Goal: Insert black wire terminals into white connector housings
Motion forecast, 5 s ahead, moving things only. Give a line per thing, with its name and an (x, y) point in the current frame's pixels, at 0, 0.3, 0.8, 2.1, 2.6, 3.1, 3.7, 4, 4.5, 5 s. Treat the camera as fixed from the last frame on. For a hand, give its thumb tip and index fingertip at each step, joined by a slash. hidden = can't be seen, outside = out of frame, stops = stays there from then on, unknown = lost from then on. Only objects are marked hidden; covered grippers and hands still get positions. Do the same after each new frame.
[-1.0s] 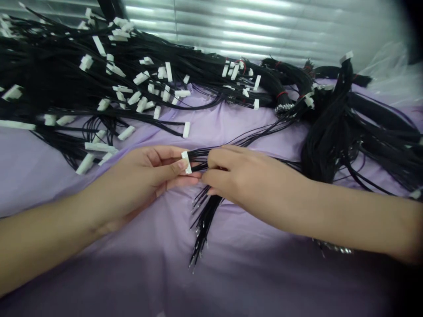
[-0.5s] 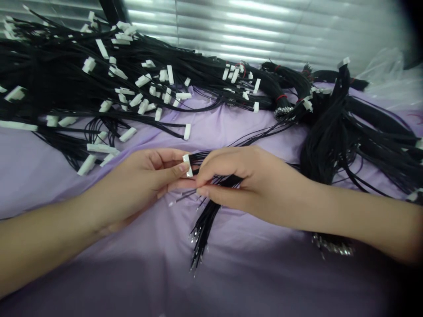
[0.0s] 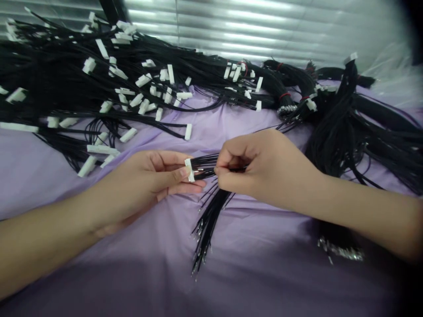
black wire with metal terminal: (211, 169) (211, 170) (209, 173) (205, 174) (202, 172) hidden hidden hidden hidden hidden
right hand: (220, 175)/(226, 182) (220, 176)/(225, 183) (217, 177)/(220, 185) (212, 175)/(216, 184) (207, 176)/(211, 184) (230, 166)/(225, 168) (228, 163)/(223, 164) (229, 150)/(225, 157) (235, 161)/(230, 170) (235, 166)/(235, 172)

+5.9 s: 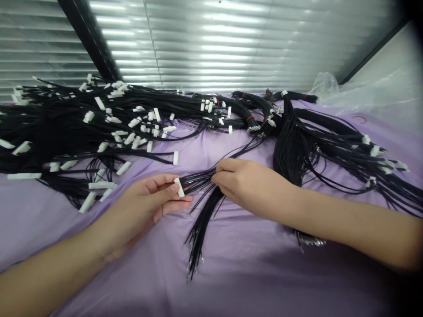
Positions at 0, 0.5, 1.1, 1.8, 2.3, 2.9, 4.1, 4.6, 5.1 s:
black wire with metal terminal: hidden hidden (197, 184) (197, 186) (196, 189) (195, 184) (206, 185) (198, 187) (197, 191)
left hand: (186, 188)/(186, 186) (184, 189)/(185, 186) (189, 189)/(189, 188) (189, 190)/(188, 182) (189, 189)/(187, 176) (193, 188)/(195, 184) (188, 187)/(190, 182) (189, 190)/(193, 187) (192, 190)/(194, 189)
right hand: (218, 182)/(221, 189) (212, 177)/(210, 180) (200, 185)/(199, 187) (201, 185)/(202, 192) (200, 187)/(199, 191) (201, 178)/(201, 183) (212, 187)/(208, 187) (202, 188)/(202, 190) (198, 193)/(202, 193)

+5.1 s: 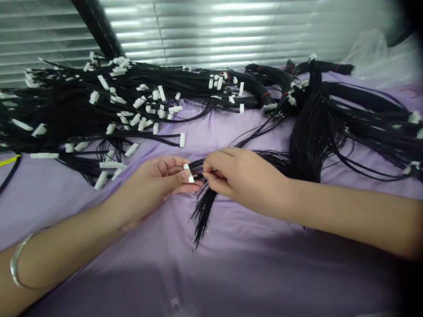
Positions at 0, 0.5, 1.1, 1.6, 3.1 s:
white connector housing with black wires: (189, 173) (189, 173) (188, 172) (182, 151) (190, 165)
left hand: (198, 171)/(201, 170) (198, 172)/(200, 171) (195, 170)/(197, 167) (192, 152)/(190, 149) (200, 164)/(203, 161)
right hand: (205, 174)/(209, 175) (202, 173)/(207, 176) (208, 165)/(208, 167) (219, 161)/(219, 166) (211, 168)/(212, 172)

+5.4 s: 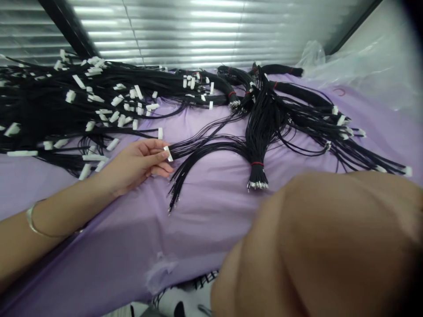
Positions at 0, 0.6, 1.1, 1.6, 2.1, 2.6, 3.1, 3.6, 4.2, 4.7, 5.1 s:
white connector housing with black wires: (169, 153) (167, 151) (167, 139) (163, 147) (164, 145) (167, 159) (172, 163) stops
left hand: (172, 156)/(172, 150) (176, 159)/(177, 147) (176, 148)/(172, 132) (171, 151)/(172, 144) (171, 150)/(171, 144) (179, 161)/(178, 156) (180, 162)/(180, 157) (180, 163)/(180, 158) stops

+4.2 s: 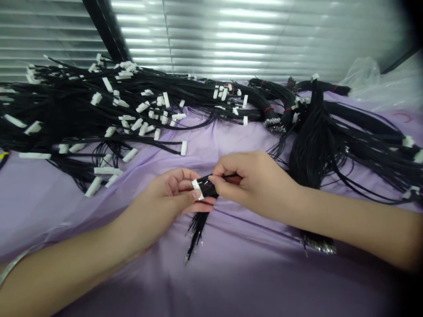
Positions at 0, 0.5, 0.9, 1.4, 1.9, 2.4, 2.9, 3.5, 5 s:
white connector housing with black wires: (198, 189) (199, 191) (199, 191) (198, 189) (199, 189) (200, 191) (207, 188) (206, 189) (194, 161)
black wire with metal terminal: (211, 179) (207, 182) (207, 183) (206, 183) (206, 182) (205, 186) (213, 180) (212, 182) hidden
left hand: (210, 191)/(207, 182) (209, 191)/(205, 185) (211, 191)/(206, 186) (208, 189)/(204, 182) (209, 189)/(207, 184) (210, 192)/(210, 184) (211, 187)/(214, 180) (210, 190)/(212, 182) (204, 162)/(200, 154)
right hand: (215, 181)/(219, 189) (209, 182)/(213, 191) (207, 181)/(219, 193) (209, 185)/(211, 186) (208, 185)/(213, 181) (207, 185)/(208, 192) (214, 179)/(213, 190) (212, 182)/(212, 192) (212, 201)/(215, 205)

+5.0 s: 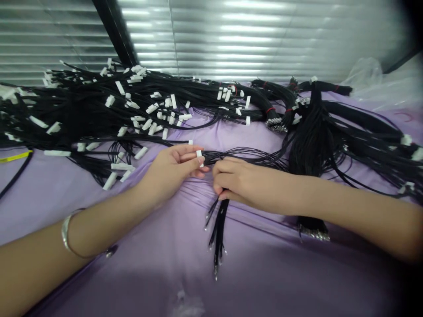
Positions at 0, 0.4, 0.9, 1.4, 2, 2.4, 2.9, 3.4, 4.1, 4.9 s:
white connector housing with black wires: (200, 158) (201, 165) (202, 182) (202, 183) (203, 184) stops
black wire with metal terminal: hidden (205, 206) (209, 194) (221, 178) (220, 178) (221, 177) (221, 177) (219, 180) (220, 180) (211, 186)
left hand: (210, 160)/(206, 152) (210, 173)/(207, 165) (211, 182)/(207, 175) (212, 184)/(206, 176) (214, 186)/(208, 176) (212, 186)/(208, 178) (214, 186)/(209, 175) (215, 187)/(210, 175) (217, 187)/(209, 177) (214, 187)/(210, 181)
right hand: (218, 195)/(220, 198) (214, 199)/(211, 204) (217, 193)/(218, 199) (228, 180)/(235, 189) (226, 179)/(232, 186) (227, 180)/(234, 186) (228, 181)/(235, 186) (226, 183)/(231, 189) (224, 183)/(230, 190) (213, 186)/(218, 191)

